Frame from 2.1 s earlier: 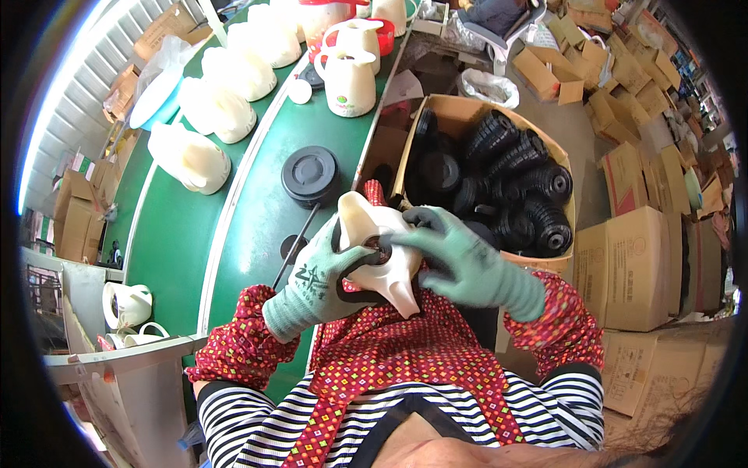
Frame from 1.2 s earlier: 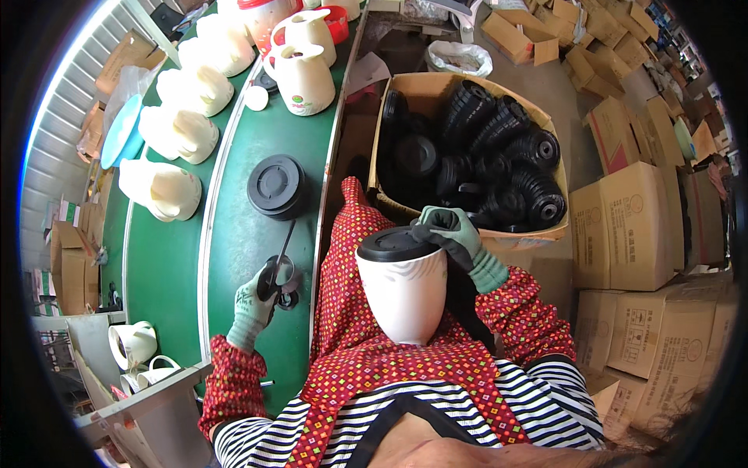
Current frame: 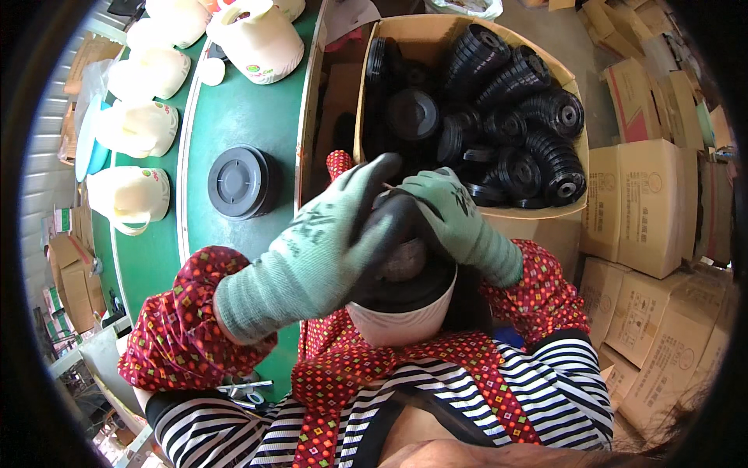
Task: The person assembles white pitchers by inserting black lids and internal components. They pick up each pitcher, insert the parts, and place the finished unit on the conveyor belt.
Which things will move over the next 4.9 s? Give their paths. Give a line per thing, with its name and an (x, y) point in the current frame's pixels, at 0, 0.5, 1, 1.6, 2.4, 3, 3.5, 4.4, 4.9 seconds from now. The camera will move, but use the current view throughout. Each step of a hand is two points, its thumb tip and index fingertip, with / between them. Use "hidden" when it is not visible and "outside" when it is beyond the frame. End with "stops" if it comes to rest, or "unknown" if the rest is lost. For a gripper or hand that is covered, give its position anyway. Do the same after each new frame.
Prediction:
white pitcher with black base: (401, 298) (401, 298) (348, 330) (376, 268) (119, 253) (120, 234) stops
white pitcher: (140, 352) (140, 352) (140, 352) (140, 352) (140, 352) (130, 343) (120, 328) (291, 322) (259, 328)
black socket wrench with rod handle: (399, 240) (386, 229) (328, 220) (242, 265) (232, 277) stops
left hand: (385, 216)/(388, 170) (393, 159)/(406, 163) (290, 191)/(292, 197) (230, 275)/(219, 271) (127, 262)/(133, 262) (138, 317)/(128, 338) (142, 316)/(132, 316) (290, 317)/(261, 274) (269, 315)/(254, 287)
right hand: (407, 212)/(394, 197) (383, 270)/(394, 208) (402, 335)/(376, 287) (431, 198)/(422, 197) (300, 260)/(292, 248) (296, 265)/(293, 251) (257, 277)/(246, 253) (334, 282)/(317, 256) (251, 213)/(223, 166)

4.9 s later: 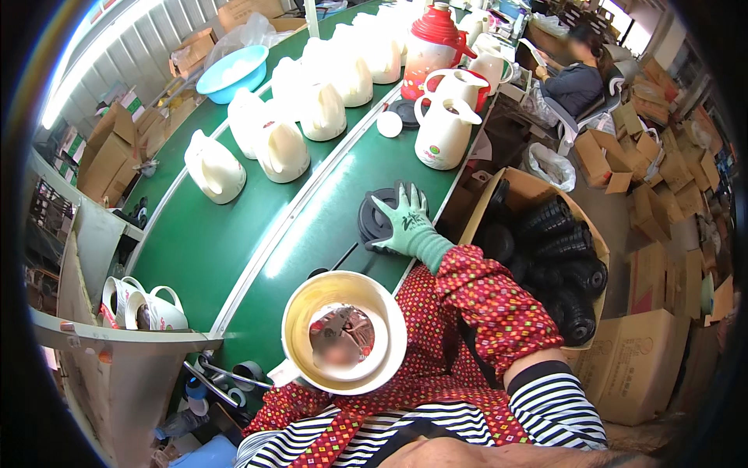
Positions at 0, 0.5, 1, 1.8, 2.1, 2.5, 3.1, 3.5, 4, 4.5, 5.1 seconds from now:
white pitcher: (342, 335) (362, 315) (423, 330) (464, 337) (449, 360) (462, 332) (449, 360) (444, 340) (473, 353) (465, 348) (481, 348)
round black base lid: (383, 215) (419, 255) (478, 314) (521, 322) (509, 359) (509, 332) (511, 365) (501, 339) hidden hidden hidden
left hand: (349, 330)/(342, 302) (360, 318)/(358, 297) (396, 310)/(399, 284) (349, 292)/(378, 280) (418, 320)/(434, 309) (397, 286)/(391, 264) (422, 334)/(432, 296) (374, 281)/(374, 267) (413, 359)/(452, 304) (430, 383)/(462, 345) (449, 402)/(479, 386)
right hand: (373, 246)/(374, 197) (419, 282)/(422, 219) (478, 337)/(482, 275) (532, 334)/(525, 272) (486, 402)/(496, 344) (496, 312)/(490, 286) (477, 404)/(504, 344) (499, 330)/(497, 296) (478, 367)/(476, 333) (470, 380)/(462, 349) (507, 275)/(489, 286)

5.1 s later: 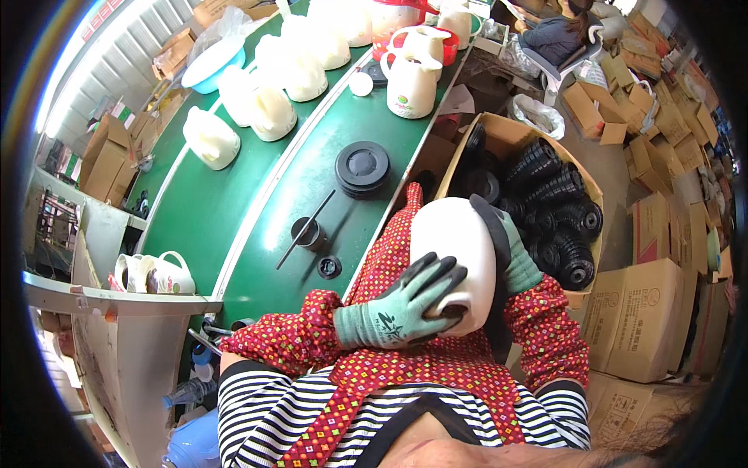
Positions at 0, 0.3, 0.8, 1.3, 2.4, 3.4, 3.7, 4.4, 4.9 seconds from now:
white pitcher: (452, 263) (457, 278) (463, 268) (504, 213) (504, 213) (448, 222) (347, 188) (243, 143) (243, 143)
white pitcher: (167, 276) (167, 276) (167, 276) (167, 276) (167, 276) (167, 276) (167, 276) (167, 276) (164, 256)
black socket wrench with rod handle: (307, 232) (312, 231) (328, 222) (498, 190) (466, 220) (309, 220) stops
round black base lid: hidden (461, 231) (461, 243) (493, 228) (453, 249) hidden hidden hidden hidden
left hand: (431, 328)/(457, 306) (323, 261)/(306, 213) (311, 238)/(311, 216) (491, 188)/(499, 172) (447, 197)/(452, 197) (315, 237)/(293, 220) (310, 246)/(314, 226) (232, 174)/(202, 175) (178, 250)/(167, 258)
right hand: (478, 197)/(463, 210) (486, 221)/(481, 229) (481, 251)/(479, 247) (471, 192)/(470, 192) (481, 240)/(488, 202) (510, 183)/(498, 189) (436, 158)/(397, 166) (431, 202)/(411, 207) (409, 215)/(389, 219)

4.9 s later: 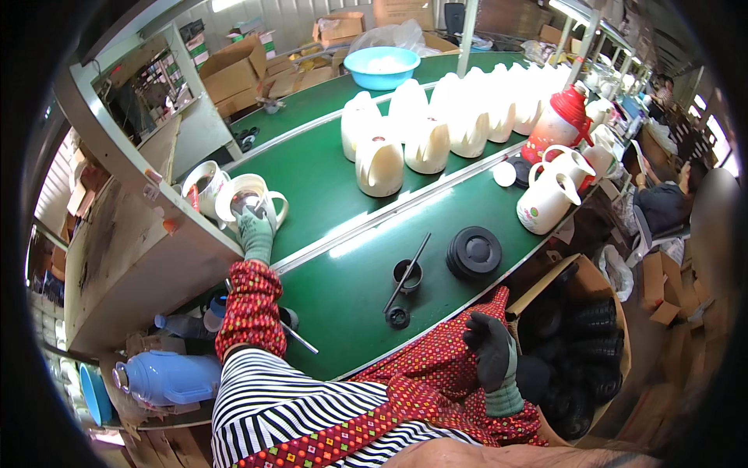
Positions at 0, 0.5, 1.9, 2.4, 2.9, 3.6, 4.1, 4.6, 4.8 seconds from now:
white pitcher: (248, 205) (444, 263) (423, 308) (469, 325) (501, 345) (490, 349) (507, 355) (513, 371) (514, 361)
round black base lid: (477, 249) (477, 249) (476, 245) (524, 331) (537, 359) (540, 368) (557, 380) (565, 397) (551, 388)
left hand: (263, 208)/(247, 206) (410, 311)/(417, 296) (411, 304)/(424, 297) (452, 317)/(462, 310) (463, 300)/(469, 285) (468, 317)/(478, 311) (468, 312)/(480, 309) (473, 327)/(485, 325) (471, 300)/(484, 297)
right hand: (497, 321)/(478, 314) (470, 267)/(470, 252) (462, 257)/(483, 227) (508, 358)/(533, 306) (549, 336)/(525, 321) (494, 396)/(537, 340) (516, 401)/(570, 343) (539, 405)/(568, 367) (561, 374)/(559, 345)

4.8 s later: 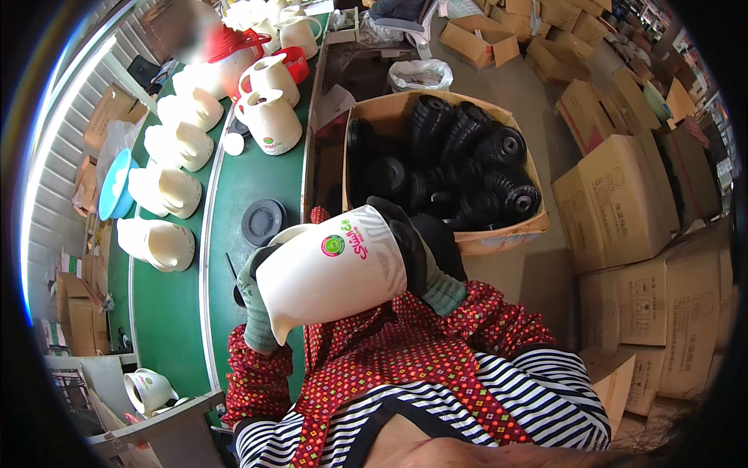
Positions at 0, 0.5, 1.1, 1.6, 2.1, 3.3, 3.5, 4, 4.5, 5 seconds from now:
white pitcher: (331, 270) (302, 298) (305, 277) (304, 281) (330, 272) (318, 273) (335, 266) (379, 292) (374, 256) (374, 256)
black socket wrench with rod handle: (238, 290) (238, 290) (238, 290) (238, 290) (238, 290) (238, 290) (238, 290) (246, 292) (266, 244) (357, 203)
round black base lid: (397, 243) (344, 272) (371, 247) hidden hidden hidden hidden (365, 249) (352, 238) (374, 222)
left hand: (272, 265)/(280, 250) (310, 277)/(316, 260) (271, 280)/(266, 266) (304, 332)/(283, 268) (349, 301)/(336, 271) (342, 303)/(293, 230) (358, 305)/(268, 257) (270, 264)/(247, 244) (257, 265)/(256, 247) (346, 178)/(361, 163)
right hand: (392, 224)/(368, 205) (376, 337)/(315, 260) (373, 268)/(367, 216) (362, 304)/(326, 251) (367, 291)/(340, 267) (370, 219)/(353, 205) (403, 222)/(380, 222) (352, 252)/(365, 238) (338, 224)/(317, 193) (346, 194)/(338, 189)

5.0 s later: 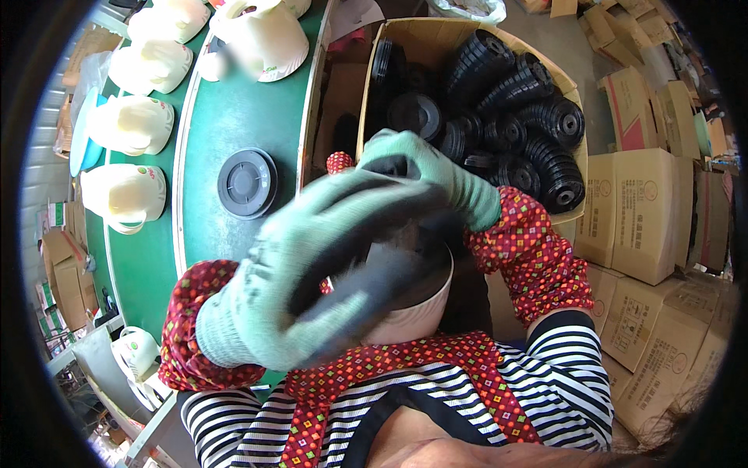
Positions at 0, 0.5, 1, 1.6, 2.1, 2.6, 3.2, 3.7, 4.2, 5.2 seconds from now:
white pitcher: (403, 307) (403, 307) (403, 307) (403, 307) (403, 307) (403, 307) (403, 307) (375, 310) (218, 252) (124, 218)
black socket wrench with rod handle: (395, 240) (387, 236) (381, 233) (400, 245) (384, 234) (400, 245) (282, 218) (248, 246) (245, 252) (237, 265)
round black base lid: (418, 278) (388, 276) (367, 274) (409, 284) (363, 257) (405, 288) (390, 274) (381, 247) hidden hidden
left hand: (400, 272)/(423, 196) (435, 267)/(433, 185) (375, 188)/(385, 169) (366, 267)/(390, 227) (497, 318)/(507, 275) (264, 319)/(318, 319) (231, 268)/(253, 279) (248, 284)/(238, 279) (209, 334)/(204, 304) (132, 322)/(124, 340)
right hand: (371, 190)/(358, 173) (392, 215)/(376, 192) (395, 270)/(407, 202) (327, 222)/(309, 222) (366, 235)/(345, 224) (428, 285)/(424, 228) (350, 237)/(330, 164) (399, 262)/(398, 236) (276, 196)/(263, 202) (304, 271)/(291, 257)

